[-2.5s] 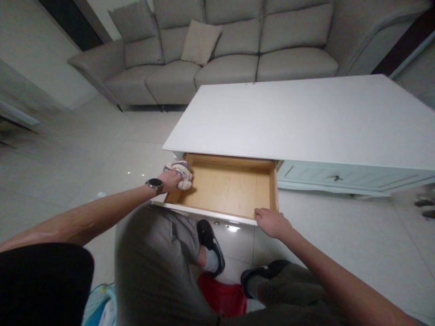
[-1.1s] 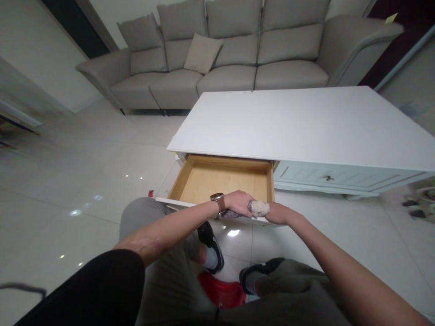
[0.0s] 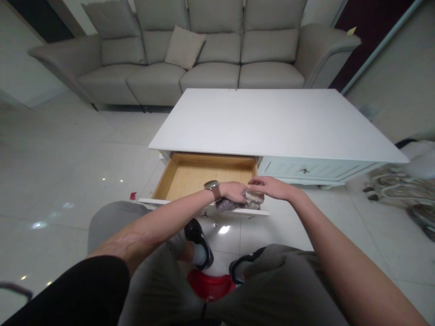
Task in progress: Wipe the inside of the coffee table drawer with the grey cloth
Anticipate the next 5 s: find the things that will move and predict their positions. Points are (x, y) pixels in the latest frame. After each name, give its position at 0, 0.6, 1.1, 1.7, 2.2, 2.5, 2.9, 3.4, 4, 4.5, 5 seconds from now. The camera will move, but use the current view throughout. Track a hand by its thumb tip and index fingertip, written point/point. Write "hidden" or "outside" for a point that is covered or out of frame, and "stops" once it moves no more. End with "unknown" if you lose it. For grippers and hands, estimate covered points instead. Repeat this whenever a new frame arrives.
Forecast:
grey and cream patterned cloth: (246, 199) (210, 179) (218, 181) (183, 171) (196, 162) (242, 163) (261, 168) (251, 170) (257, 195) (243, 202) (178, 195)
wooden drawer with white front: (208, 182) (208, 182) (202, 182) (200, 183) (200, 182) (201, 182) (199, 182) (200, 183) (197, 182) (199, 182) (202, 183)
left hand: (246, 204)/(245, 202) (193, 175)/(196, 165) (212, 212)/(219, 205) (211, 211)/(216, 208) (206, 209)/(212, 208) (208, 210)/(215, 209) (207, 209)/(214, 208) (208, 208)/(214, 210) (205, 210)/(214, 205) (213, 221)/(224, 219) (213, 227)/(228, 222)
right hand: (249, 189)/(250, 188) (222, 175)/(219, 169) (215, 196)/(218, 177) (185, 177)/(177, 176) (198, 166)/(193, 167) (239, 169)/(235, 169) (247, 174)/(247, 171) (244, 176)/(245, 177) (258, 195)/(254, 195) (244, 207)/(242, 207) (177, 201)/(179, 199)

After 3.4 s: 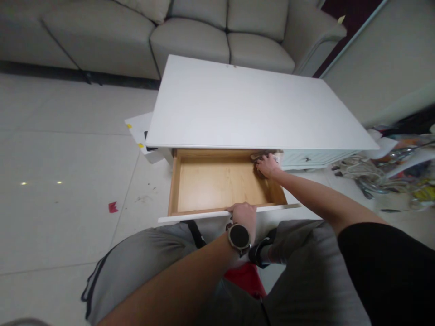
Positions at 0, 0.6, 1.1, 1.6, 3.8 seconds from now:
grey and cream patterned cloth: (266, 162) (282, 188) (269, 196) (198, 201) (181, 168)
left hand: (246, 211)/(247, 210) (245, 214)/(246, 206) (255, 224)/(259, 218) (254, 229)/(263, 219) (262, 227)/(266, 219)
right hand: (260, 169)/(257, 170) (283, 188)/(278, 188) (272, 201)/(269, 202) (201, 209)/(200, 204) (180, 169)/(175, 157)

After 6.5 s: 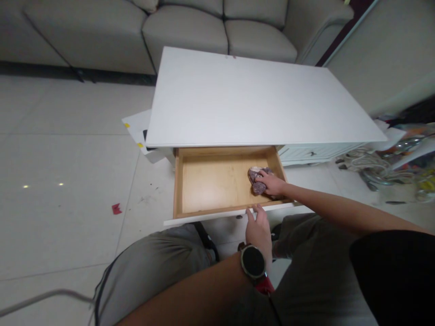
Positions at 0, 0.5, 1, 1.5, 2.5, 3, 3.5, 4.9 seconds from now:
grey and cream patterned cloth: (260, 179) (252, 191) (194, 195) (195, 168) (253, 164) (243, 157) (222, 161) (201, 177)
right hand: (263, 191)/(255, 183) (255, 198)/(247, 194) (197, 202)/(187, 200) (198, 176)/(190, 172) (258, 169)/(253, 161) (236, 156)/(241, 148) (220, 168)/(216, 169) (204, 192)/(191, 187)

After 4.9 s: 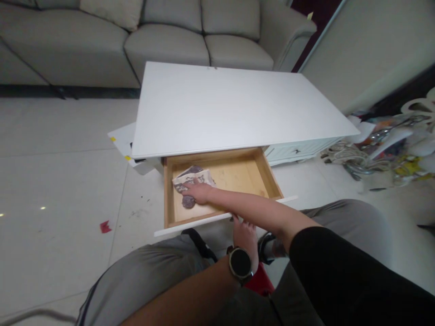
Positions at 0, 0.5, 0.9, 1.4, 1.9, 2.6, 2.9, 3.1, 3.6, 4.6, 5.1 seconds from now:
grey and cream patterned cloth: (192, 184) (216, 170) (246, 169) (272, 169) (301, 164) (324, 171) (309, 198) (302, 202) (305, 216) (285, 162) (261, 106)
wooden drawer with white front: hidden (217, 187) (219, 186) (224, 186) (230, 183) (226, 180) stops
right hand: (196, 198)/(183, 195) (221, 184)/(209, 177) (247, 170)/(241, 163) (278, 164)/(273, 160) (313, 156)/(301, 153) (339, 162)/(329, 158) unknown

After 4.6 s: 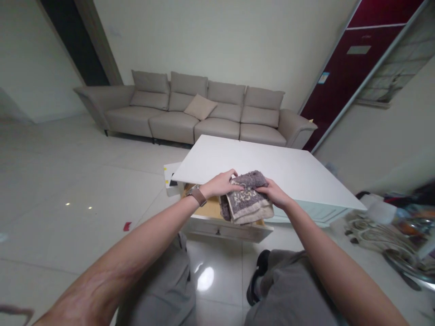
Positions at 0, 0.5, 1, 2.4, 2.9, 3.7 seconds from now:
grey and cream patterned cloth: (247, 197) (254, 167) hidden (257, 177) stops
wooden drawer with white front: (223, 214) (223, 214) (223, 214) (223, 201) stops
left hand: (243, 190)/(239, 181) (220, 187)/(223, 184) (211, 203)/(215, 200) (193, 212)/(188, 214) (198, 204)/(193, 206) (200, 200)/(197, 193)
right hand: (254, 190)/(250, 181) (261, 164)/(264, 160) unknown

